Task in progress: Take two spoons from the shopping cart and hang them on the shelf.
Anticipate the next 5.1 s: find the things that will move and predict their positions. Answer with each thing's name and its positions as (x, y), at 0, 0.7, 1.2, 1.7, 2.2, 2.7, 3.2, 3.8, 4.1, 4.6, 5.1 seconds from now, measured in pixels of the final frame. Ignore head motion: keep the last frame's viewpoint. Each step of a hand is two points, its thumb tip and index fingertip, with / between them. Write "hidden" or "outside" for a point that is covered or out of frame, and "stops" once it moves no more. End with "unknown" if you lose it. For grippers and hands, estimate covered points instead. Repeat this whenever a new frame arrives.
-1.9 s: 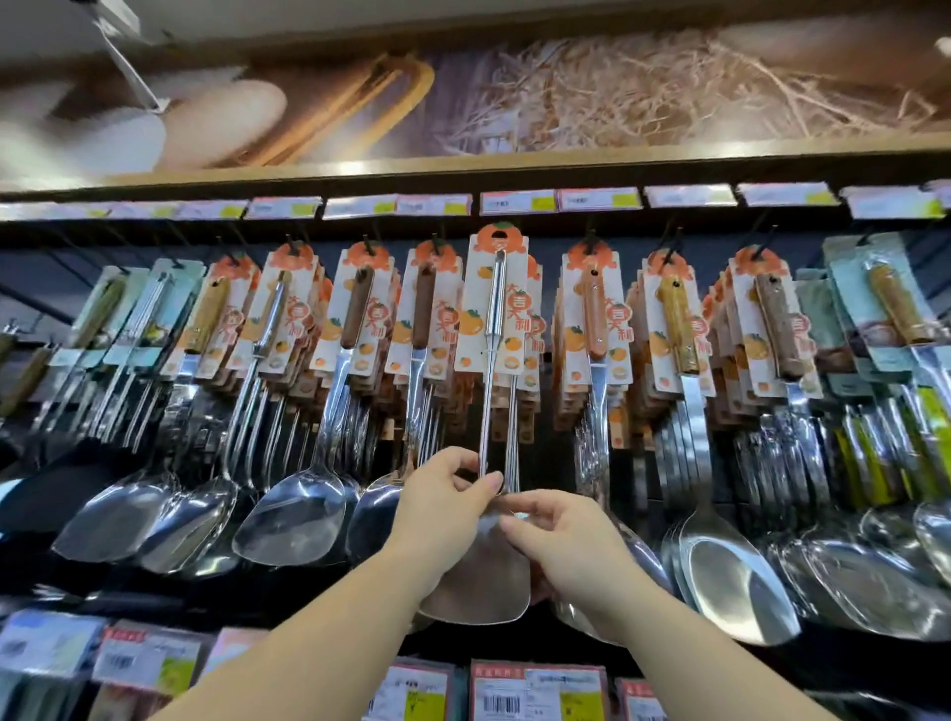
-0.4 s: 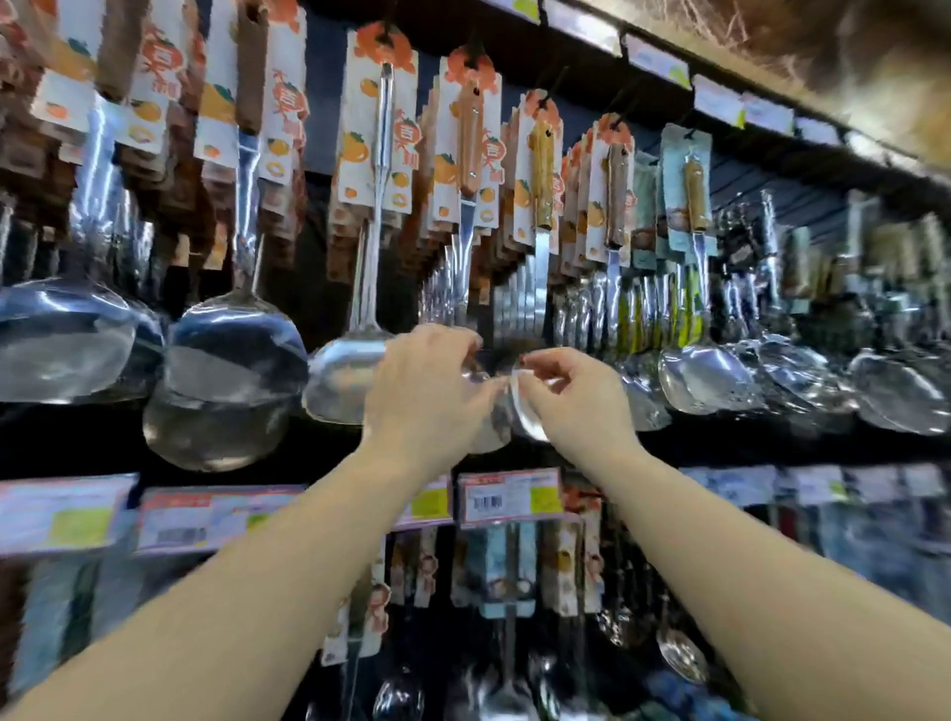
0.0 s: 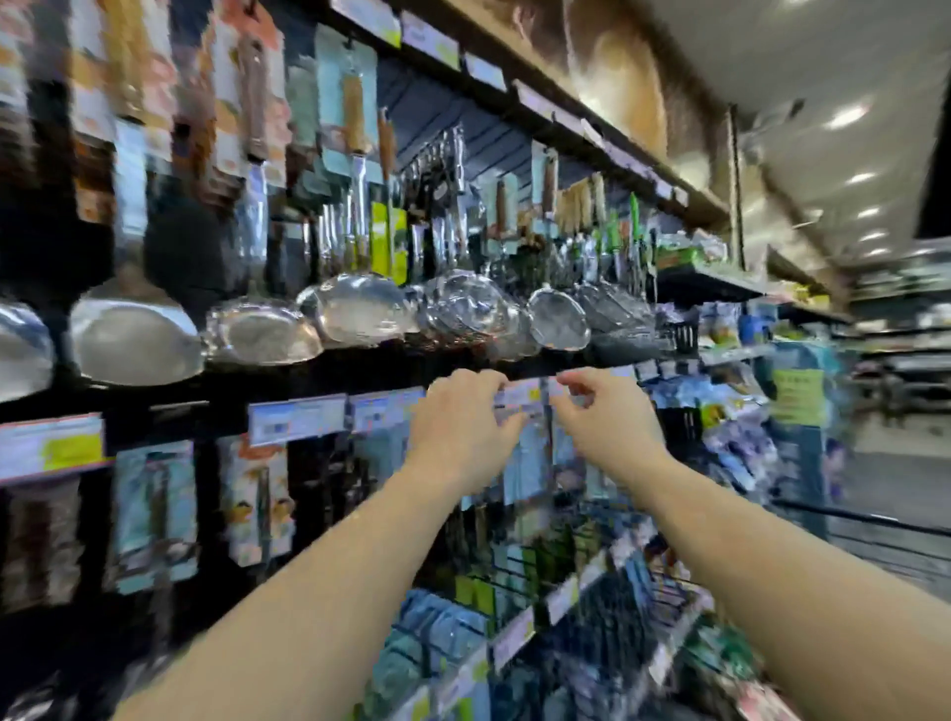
steel spatula with orange-print card: hidden outside outside outside outside outside (851, 671) (808, 660) (810, 654) (808, 573) (751, 445)
steel spatula with orange-print card: hidden outside outside outside outside outside outside outside outside (855, 589) (796, 460)
left hand: (525, 408)/(503, 382) (814, 552)/(789, 542) (829, 589)/(807, 576) (841, 651)/(818, 646) (841, 715)/(826, 709) (852, 719)/(836, 712) (852, 703)/(841, 707) (825, 691)/(821, 701) (827, 687)/(823, 697) (827, 610)/(819, 618) (780, 490)/(781, 505)
right hand: (552, 388)/(554, 374) (856, 553)/(862, 542) (855, 588)/(863, 587) (874, 668)/(881, 676) outside outside (835, 665)/(834, 666) outside outside (843, 607)/(843, 607) (802, 499)/(799, 486)

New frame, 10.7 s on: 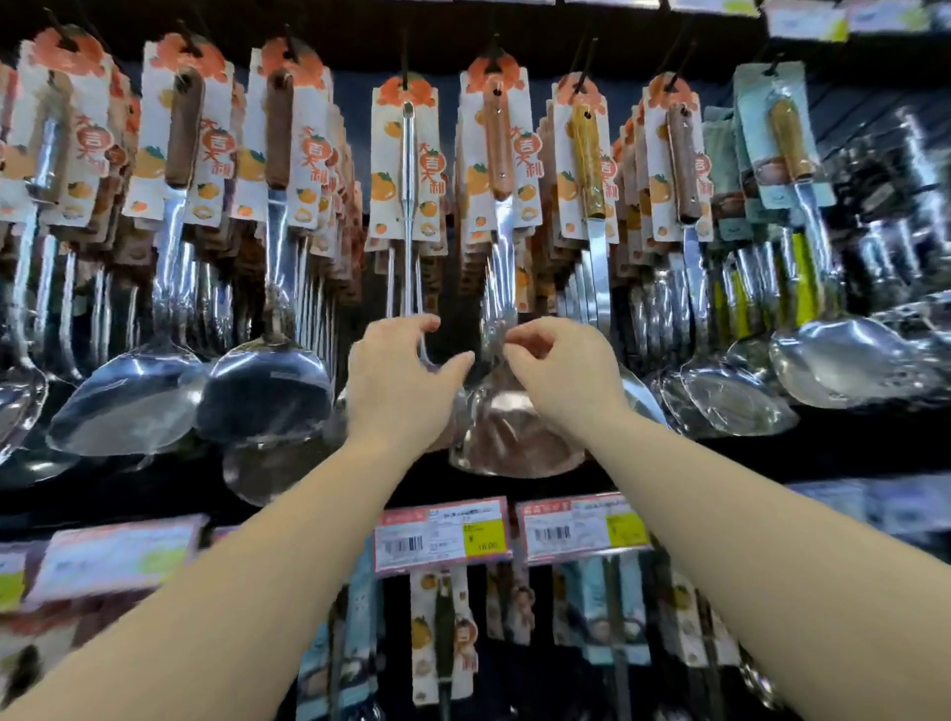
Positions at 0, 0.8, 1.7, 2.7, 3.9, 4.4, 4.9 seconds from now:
left hand: (469, 349)/(435, 317) outside unknown

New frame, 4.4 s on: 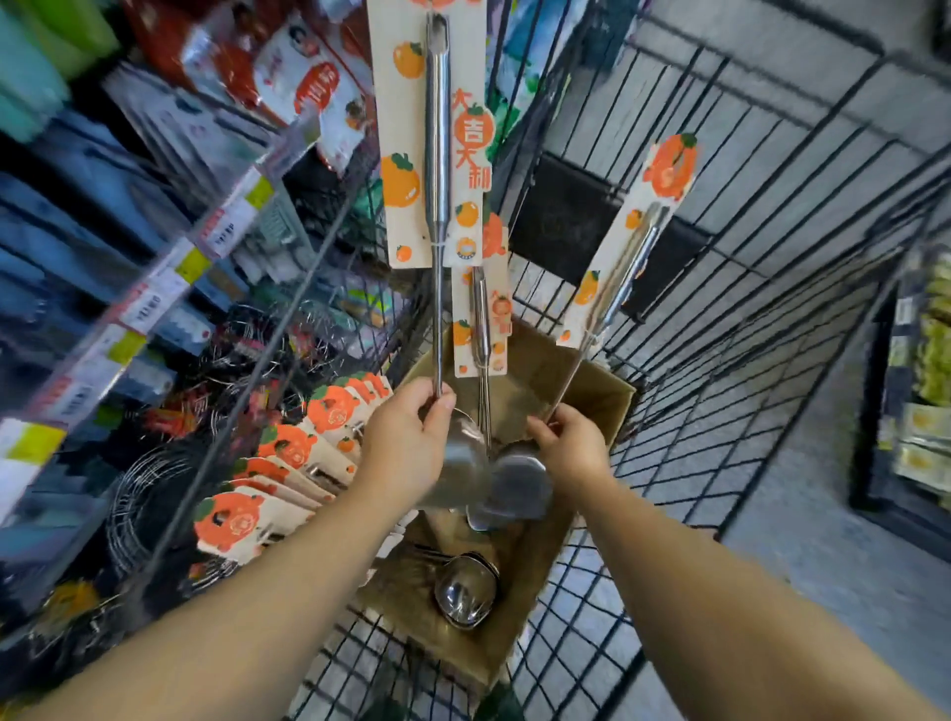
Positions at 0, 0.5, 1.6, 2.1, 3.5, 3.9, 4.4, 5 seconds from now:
left hand: (448, 392)/(452, 404) (299, 411)/(308, 431) unknown
right hand: (529, 416)/(526, 411) (559, 327)/(548, 357) unknown

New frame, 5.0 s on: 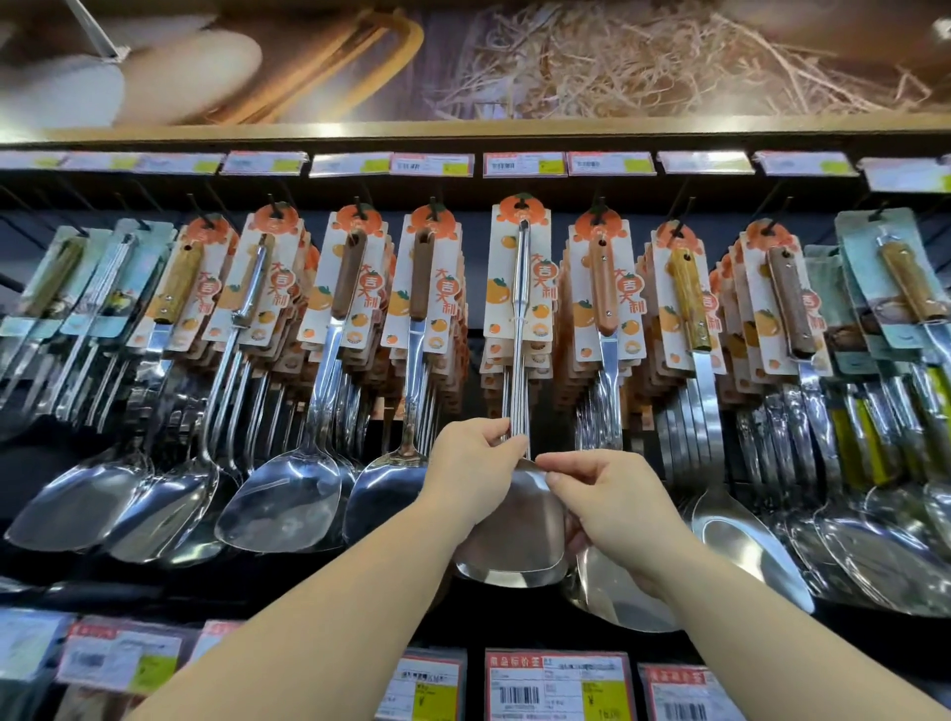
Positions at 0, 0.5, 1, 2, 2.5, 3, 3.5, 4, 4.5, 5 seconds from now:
left hand: (526, 431)/(520, 423) (518, 444)/(515, 460) (521, 465)/(492, 437) unknown
right hand: (550, 472)/(529, 458) (550, 483)/(527, 470) (557, 491)/(553, 477) unknown

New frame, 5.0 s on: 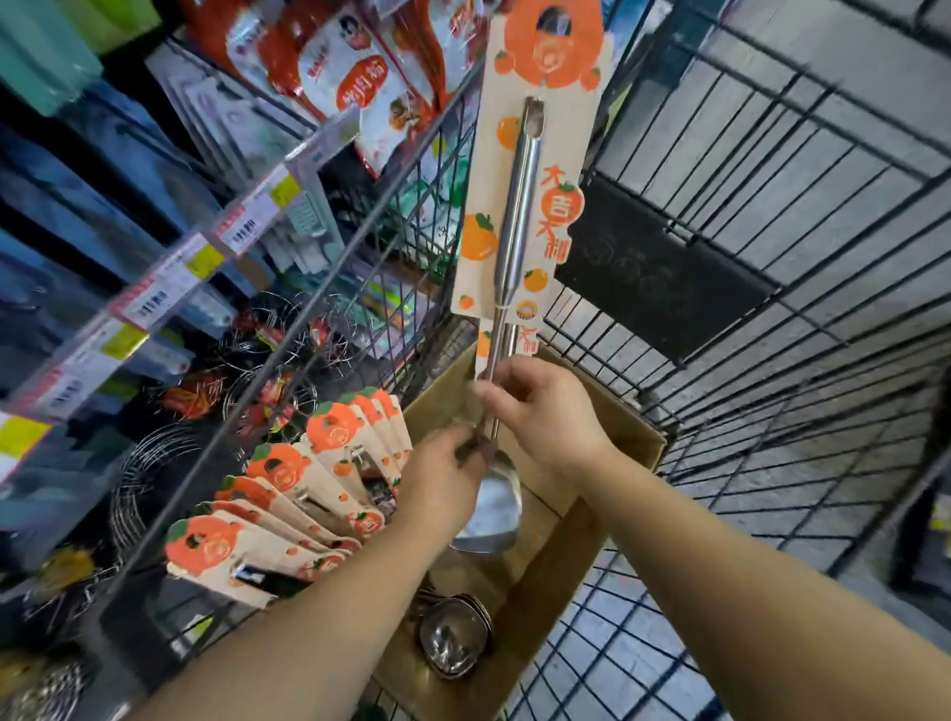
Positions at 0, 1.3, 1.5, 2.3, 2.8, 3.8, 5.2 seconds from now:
steel spatula with orange-print card: (501, 312) (498, 146) hidden hidden hidden hidden hidden
left hand: (486, 445)/(484, 444) (436, 502)/(425, 512) unknown
right hand: (478, 378)/(487, 392) (558, 476)/(541, 457) unknown

